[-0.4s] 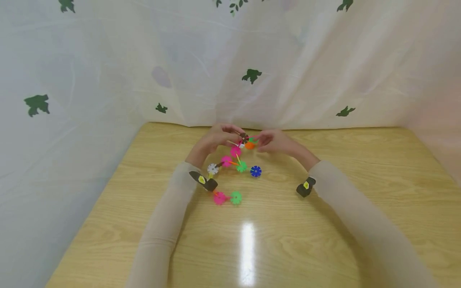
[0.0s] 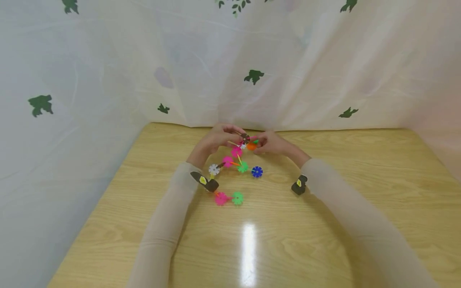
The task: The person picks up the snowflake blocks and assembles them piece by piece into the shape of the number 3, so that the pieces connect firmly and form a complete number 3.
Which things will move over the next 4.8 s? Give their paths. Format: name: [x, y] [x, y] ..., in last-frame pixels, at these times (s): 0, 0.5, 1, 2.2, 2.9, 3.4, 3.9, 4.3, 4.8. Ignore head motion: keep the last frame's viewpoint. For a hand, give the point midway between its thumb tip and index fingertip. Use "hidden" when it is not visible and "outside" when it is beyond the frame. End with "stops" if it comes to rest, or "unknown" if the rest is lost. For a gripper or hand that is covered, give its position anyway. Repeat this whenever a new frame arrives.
multicolored snowflake block assembly: [230, 162] [231, 163] [235, 164] [236, 165] [237, 166] [237, 166] [242, 166] [251, 173] [256, 182]
orange snowflake block: [251, 146] [256, 152] [266, 155] [272, 145] [271, 144] [271, 144] [270, 142] [272, 142] [267, 146]
left hand: [244, 137] [245, 138] [250, 140] [254, 142] [255, 144] [255, 144] [256, 144] [259, 149] [258, 152]
right hand: [251, 147] [257, 153] [267, 154] [275, 143] [273, 143] [273, 142] [272, 139] [273, 139] [270, 142]

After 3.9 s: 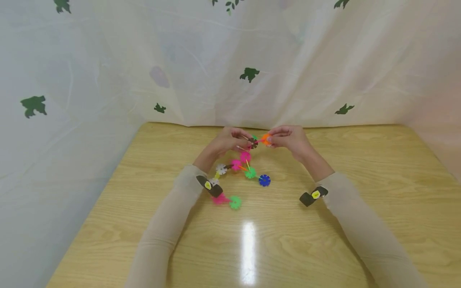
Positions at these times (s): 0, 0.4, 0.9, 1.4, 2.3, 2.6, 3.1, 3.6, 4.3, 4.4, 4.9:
multicolored snowflake block assembly: [239, 165] [248, 171] [254, 181] [249, 184] [235, 177] stops
orange snowflake block: [267, 140] [268, 140] [264, 144] [259, 147] [246, 139] stops
left hand: [252, 142] [256, 148] [255, 150] [256, 145] [244, 137] stops
right hand: [269, 137] [270, 137] [266, 140] [262, 142] [255, 141] [252, 141] [252, 141] [255, 144] [258, 141] stops

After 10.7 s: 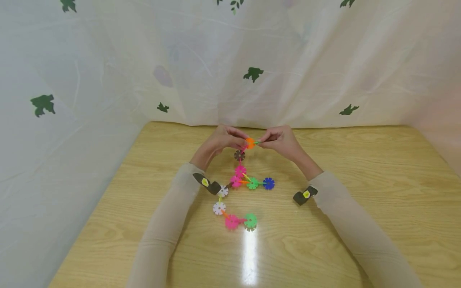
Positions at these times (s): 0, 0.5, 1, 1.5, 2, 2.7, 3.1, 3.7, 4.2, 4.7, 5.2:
orange snowflake block: [250, 143] [251, 143] [250, 143] [250, 142] [250, 142] [242, 136] [241, 136] [240, 137] [245, 140] [250, 139] [249, 139]
green snowflake block: [257, 143] [258, 143] [257, 143] [257, 141] [258, 141] [249, 134] [249, 135] [248, 136] [253, 138] [257, 138] [258, 138]
white snowflake block: hidden hidden hidden hidden hidden [241, 145] [241, 145] [244, 149] [257, 154] [266, 147] [270, 136]
left hand: [248, 141] [248, 141] [249, 141] [249, 141] [248, 141] [240, 134] [238, 134] [239, 135] [243, 137] [247, 136] [247, 136]
right hand: [260, 144] [260, 144] [260, 144] [259, 143] [258, 141] [253, 140] [246, 144] [246, 149] [258, 155] [267, 145] [271, 136]

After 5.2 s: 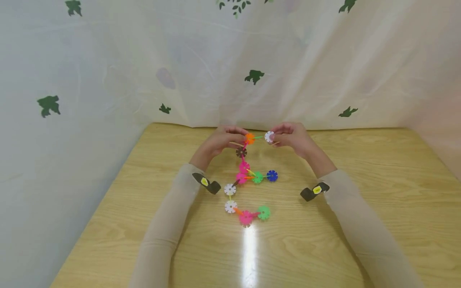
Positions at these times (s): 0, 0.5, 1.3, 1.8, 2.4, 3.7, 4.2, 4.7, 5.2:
multicolored snowflake block assembly: [243, 176] [243, 176] [243, 178] [242, 177] [238, 175] [238, 172] [238, 172] [243, 170] [251, 162]
orange snowflake block: [249, 138] [250, 140] [252, 140] [250, 139] [250, 137] [249, 134] [249, 134] [254, 134] [265, 130]
green snowflake block: [258, 138] [258, 138] [258, 138] [257, 138] [258, 138] [256, 135] [256, 136] [262, 133] [273, 130]
white snowflake block: [269, 137] [268, 137] [266, 137] [265, 138] [265, 138] [263, 135] [263, 136] [269, 133] [281, 130]
left hand: [247, 136] [248, 137] [252, 139] [254, 139] [256, 137] [256, 135] [255, 136] [253, 135] [239, 156]
right hand: [271, 136] [270, 136] [267, 135] [267, 136] [267, 136] [266, 134] [265, 134] [272, 132] [283, 129]

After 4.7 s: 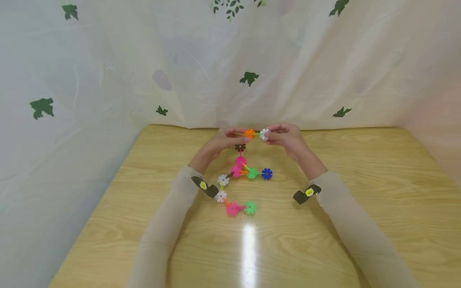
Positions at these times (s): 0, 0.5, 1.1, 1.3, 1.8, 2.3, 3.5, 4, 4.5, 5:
multicolored snowflake block assembly: [239, 170] [247, 163] [249, 161] [250, 160] [253, 161] [254, 162] [258, 159] [264, 156] stops
orange snowflake block: [249, 134] [260, 131] [266, 130] [272, 133] [282, 145] [283, 153] [289, 156] [299, 162] stops
green snowflake block: [257, 134] [268, 131] [275, 132] [281, 136] [289, 149] [289, 155] [294, 161] [302, 167] stops
white snowflake block: [264, 134] [276, 131] [282, 132] [287, 139] [294, 152] [294, 159] [298, 166] [301, 172] [303, 174] [301, 176]
left hand: [248, 136] [235, 156] [232, 165] [232, 161] [237, 156] [236, 151] [227, 162] [234, 154] [228, 157] [230, 161]
right hand: [267, 132] [278, 129] [281, 132] [286, 140] [294, 154] [294, 160] [293, 161] [299, 166] [302, 156] [298, 162]

